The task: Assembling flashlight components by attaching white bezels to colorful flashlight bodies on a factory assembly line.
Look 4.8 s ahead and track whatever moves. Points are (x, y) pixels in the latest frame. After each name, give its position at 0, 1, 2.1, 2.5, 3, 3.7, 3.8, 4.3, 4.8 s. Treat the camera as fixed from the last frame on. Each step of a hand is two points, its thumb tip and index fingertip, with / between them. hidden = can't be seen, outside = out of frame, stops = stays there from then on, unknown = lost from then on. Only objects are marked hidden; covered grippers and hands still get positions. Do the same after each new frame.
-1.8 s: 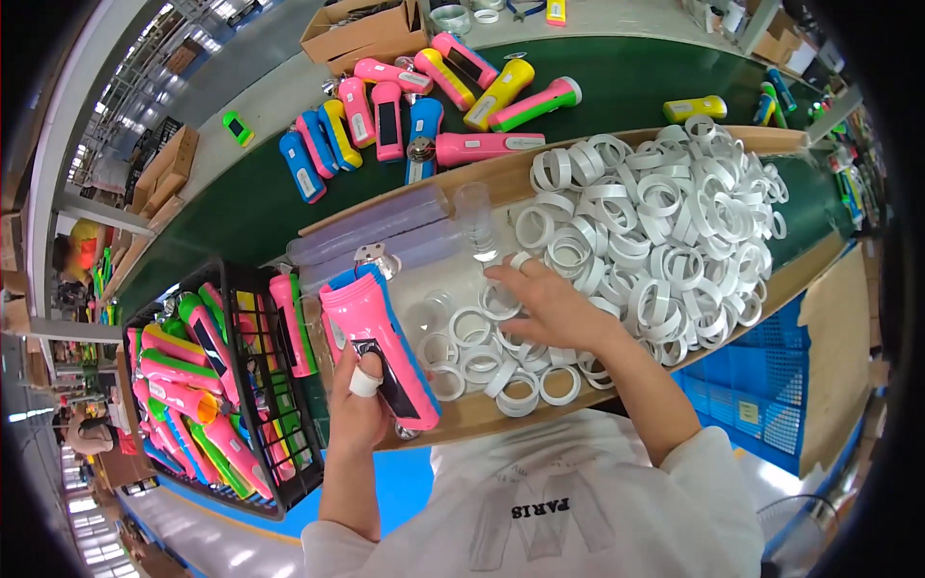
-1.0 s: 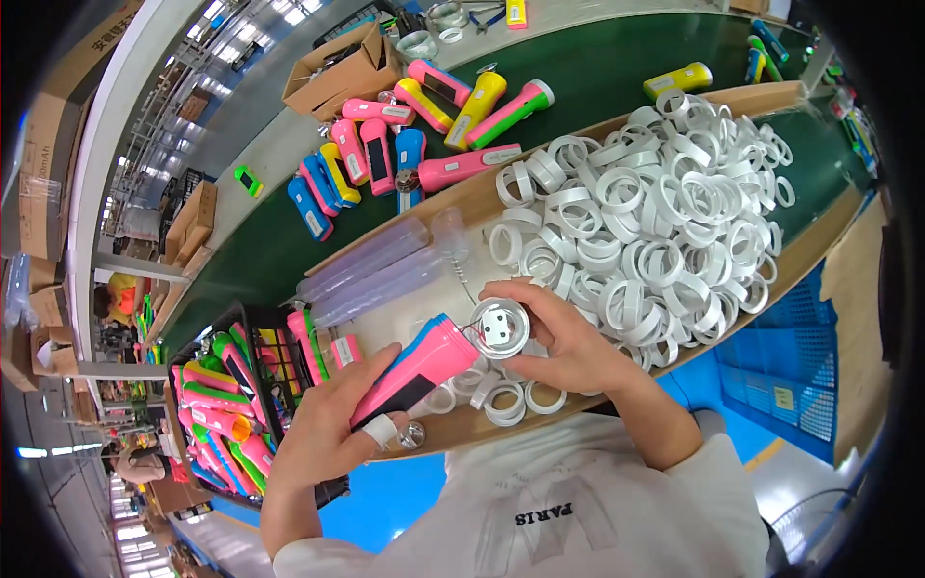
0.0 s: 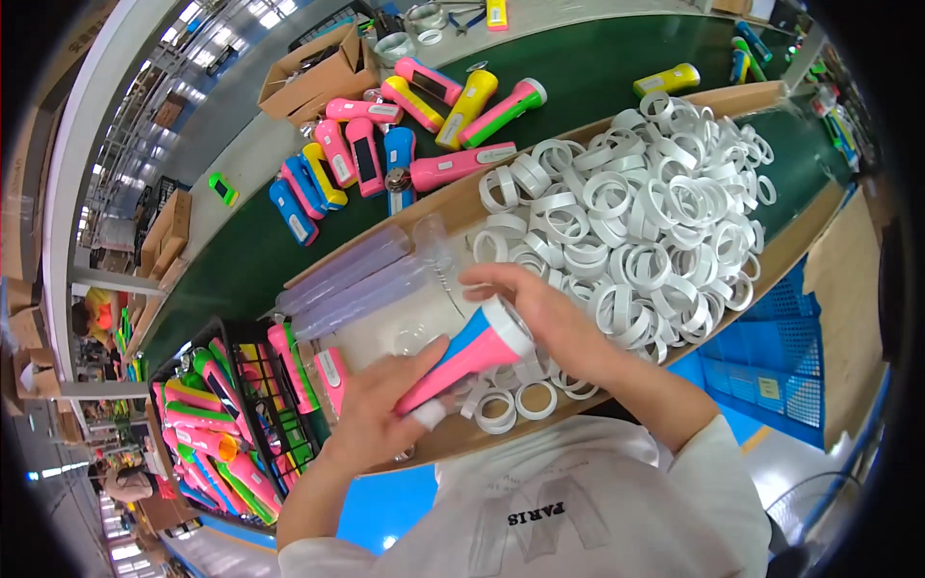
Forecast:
pink and blue flashlight: (462, 355) (511, 348) (545, 381) (521, 352) (510, 135) (648, 86) stops
pink and blue flashlight: (428, 82) (428, 82) (428, 82) (428, 82) (428, 82) (444, 99) (419, 120) (269, 209) (340, 178)
yellow and pink flashlight: (412, 104) (412, 104) (412, 104) (412, 104) (412, 104) (417, 116) (387, 128) (339, 151) (273, 190)
pink and yellow flashlight: (364, 111) (364, 111) (364, 111) (364, 111) (364, 111) (364, 111) (363, 101) (252, 165) (263, 160)
pink and yellow flashlight: (335, 153) (335, 153) (335, 153) (335, 153) (335, 153) (335, 153) (350, 119) (308, 173) (267, 238)
yellow and blue flashlight: (322, 175) (322, 175) (322, 175) (322, 175) (322, 175) (322, 175) (335, 142) (232, 237) (242, 252)
pink and blue flashlight: (303, 186) (303, 186) (303, 186) (303, 186) (303, 186) (303, 186) (318, 160) (221, 260) (229, 263)
blue and pink flashlight: (292, 211) (292, 211) (292, 211) (292, 211) (292, 211) (292, 211) (303, 182) (213, 288) (225, 291)
white bezel ring: (507, 324) hidden (565, 316) (552, 308) (527, 82) (678, 81) stops
white bezel ring: hidden hidden hidden hidden hidden hidden hidden (494, 248) (490, 228)
left hand: (440, 411)/(455, 345) (473, 397)/(499, 339) (557, 429)/(560, 397) (528, 384)/(509, 353) (511, 170)/(503, 164) (447, 128)/(469, 108) (421, 151)/(447, 130) (284, 217)/(289, 209) (426, 240)/(440, 221)
right hand: (516, 294)/(471, 283) (538, 281)/(516, 306) (587, 332)/(573, 306) (539, 318)/(556, 300) (504, 315)/(502, 304) (505, 342)/(503, 329) (509, 341)/(504, 330) (498, 304)/(485, 274) (474, 258)/(494, 241)

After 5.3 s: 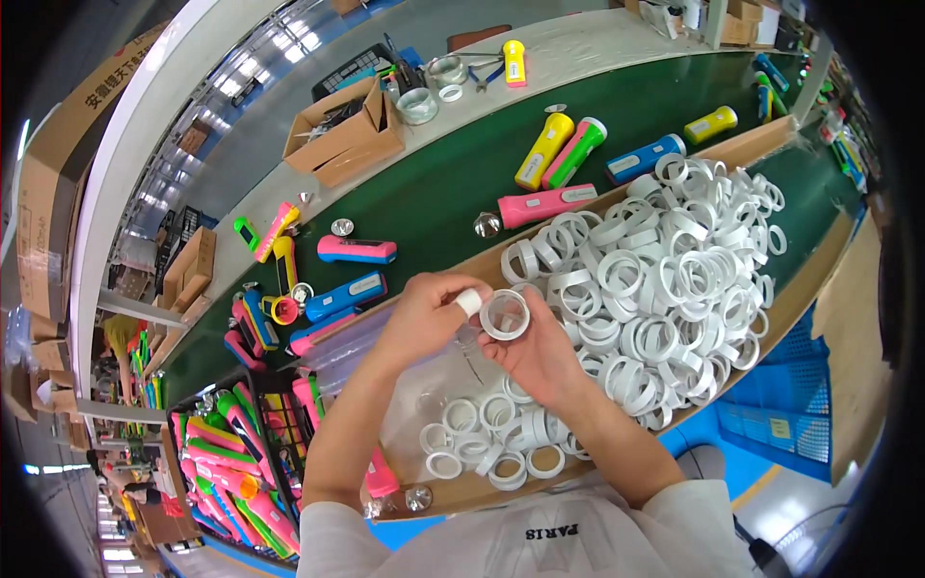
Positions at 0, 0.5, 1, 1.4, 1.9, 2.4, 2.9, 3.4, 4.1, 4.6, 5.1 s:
yellow and pink flashlight: (545, 150) (535, 152) (404, 268) (414, 356) (455, 467) (470, 480) (504, 396) (508, 430) (510, 430) (419, 200) (425, 147)
white bezel ring: (504, 314) (527, 297) (521, 297) (511, 309) (534, 441) (538, 378) (539, 339) (517, 378) (532, 391) (452, 176) (454, 130)
clear plastic lens: (504, 314) (526, 299) (521, 297) hidden hidden hidden hidden hidden hidden hidden hidden
left hand: (478, 295)/(483, 290) (533, 186)/(516, 150) (378, 323)/(376, 263) (386, 394)/(390, 349) (409, 487)/(426, 418) (454, 490)/(457, 437) (479, 440)/(480, 390) (514, 456)/(518, 427) (522, 455)/(509, 428) (451, 267)/(444, 237) (452, 322)/(450, 312)
right hand: (529, 287)/(500, 308) (560, 277)/(532, 298) (550, 274)/(521, 293) (542, 284)/(501, 280) (536, 463)/(489, 391) (532, 432)/(495, 412) (543, 323)/(516, 336) (514, 375)/(510, 354) (516, 394)/(528, 373) (508, 397)/(520, 381) (508, 362)/(513, 327)

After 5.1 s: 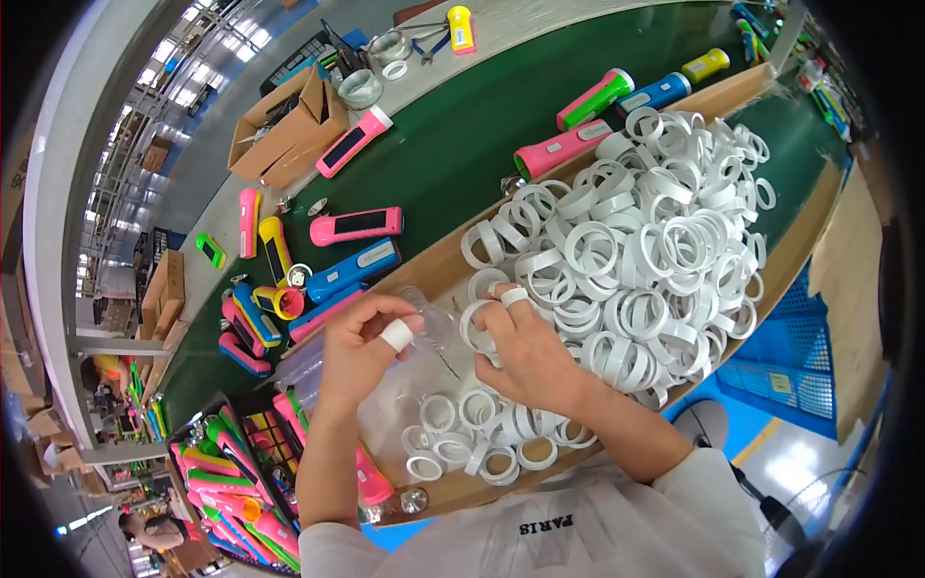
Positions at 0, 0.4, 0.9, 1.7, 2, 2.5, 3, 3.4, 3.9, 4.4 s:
pink and green flashlight: (562, 149) (562, 149) (499, 161) (305, 443) (351, 473) (385, 428) (456, 498) (477, 406) (476, 412) (472, 440)
white bezel ring: (483, 325) (519, 291) (571, 256) (442, 431) (443, 444) (477, 447) (518, 544) (520, 477) (520, 401) (471, 437)
clear plastic lens: (426, 321) (495, 304) (505, 291) (453, 393) hidden hidden hidden hidden hidden hidden
left hand: (418, 323)/(413, 313) (470, 208)/(458, 211) (498, 161)/(483, 173) (358, 522)/(340, 391) (394, 523)/(375, 421) (424, 463)/(396, 397) (437, 531)/(440, 461) (443, 446)/(456, 409) (463, 446)/(442, 404) (493, 465)/(440, 416)
right hand: (485, 356)/(485, 320) (489, 342)/(508, 266) (492, 331)/(520, 251) (452, 433)/(441, 353) (461, 444)/(445, 365) (472, 445)/(469, 362) (487, 515)/(478, 483) (502, 343)/(480, 355) (532, 341)/(481, 330) (495, 390)/(471, 362)

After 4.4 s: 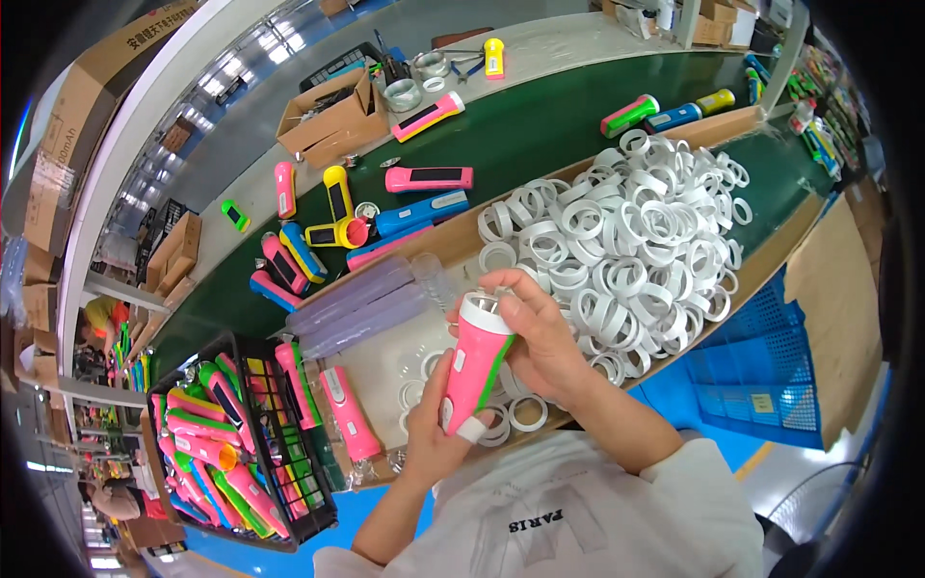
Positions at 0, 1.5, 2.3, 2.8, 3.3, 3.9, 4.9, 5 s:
pink and green flashlight: (474, 368) (476, 357) (448, 139) (507, 105) stops
pink and blue flashlight: (429, 178) (429, 178) (429, 178) (429, 178) (429, 178) (429, 178) (340, 165) (364, 182)
white bezel ring: (487, 312) (481, 294) (461, 106) (537, 79) stops
white bezel ring: hidden hidden hidden (464, 334) (477, 282) (493, 268) (477, 272) (469, 278)
clear plastic lens: hidden hidden hidden (430, 284) (474, 281) (493, 268) (477, 272) (469, 278)
left hand: (488, 410)/(445, 352) (470, 391)/(479, 360) (436, 175)/(420, 150) (414, 294)/(423, 281) (442, 275)/(444, 272) (433, 215)/(436, 204) (327, 177)/(333, 153) (346, 205)/(359, 169)
right hand: (505, 297)/(484, 284) (495, 304)/(478, 285) (474, 358)/(492, 338) (481, 353)/(474, 344) (476, 315)/(484, 255) (491, 302)/(500, 238) (475, 304)/(489, 231) (467, 311)/(482, 234)

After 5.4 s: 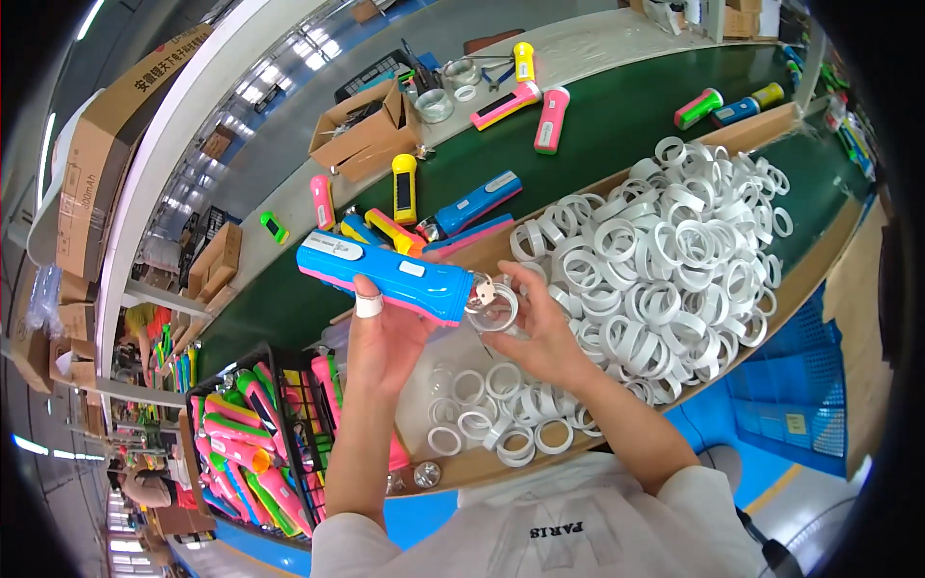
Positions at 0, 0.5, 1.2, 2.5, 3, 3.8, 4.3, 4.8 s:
pink and blue flashlight: (384, 277) (401, 328) (419, 478) (500, 386) (528, 424) (543, 437) (524, 396) (531, 383)
white bezel ring: (491, 306) (486, 339) hidden (519, 332) (547, 366) (561, 381) (538, 367) (560, 355)
clear plastic lens: (491, 306) hidden hidden hidden hidden hidden (541, 362) hidden
left hand: (352, 277)/(406, 247) (412, 349)/(394, 300) (427, 497)/(450, 445) (459, 406)/(498, 397) (523, 481)/(537, 433) (515, 504)/(564, 459) (532, 434)/(509, 394) (520, 425)/(506, 385)
right hand: (487, 338)/(502, 266) (478, 367)/(486, 292) (475, 514)/(447, 485) (525, 330)/(502, 304) (570, 363)/(567, 361) (588, 379)/(569, 374) (519, 375)/(538, 343) (541, 359)/(563, 347)

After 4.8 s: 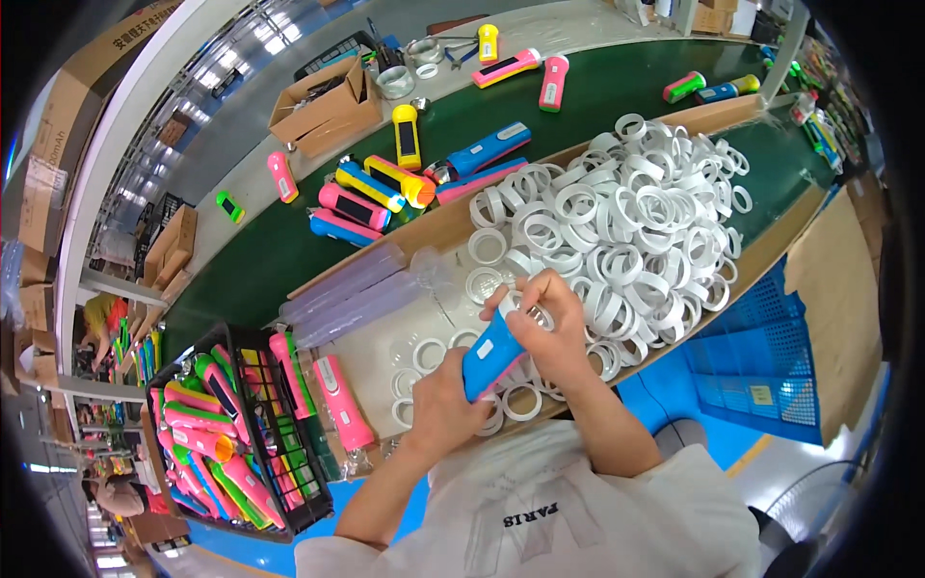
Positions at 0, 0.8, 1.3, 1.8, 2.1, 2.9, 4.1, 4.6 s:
pink and blue flashlight: (494, 351) (435, 113) (484, 89) stops
blue and pink flashlight: (488, 149) (488, 149) (488, 149) (488, 149) (506, 145) (295, 194) (420, 390) (433, 368)
white bezel ring: (526, 312) (449, 100) (517, 74) stops
white bezel ring: hidden hidden (473, 271) (489, 257) (487, 258) (448, 294) (499, 376) (502, 323)
clear plastic lens: hidden hidden (430, 278) (489, 257) (487, 258) (448, 294) hidden hidden
left hand: (486, 394)/(469, 353) (435, 155)/(422, 143) (419, 293)/(430, 276) (470, 171)/(469, 160) (493, 169)/(481, 144) (314, 220)/(331, 199) (393, 439)/(392, 366) (430, 411)/(413, 357)
right hand: (506, 319)/(528, 308) (472, 313)/(477, 301) (472, 296)/(475, 279) (486, 283)/(494, 220) (482, 289)/(483, 225) (440, 327)/(450, 249) (456, 404)/(454, 362) (502, 305)/(458, 294)

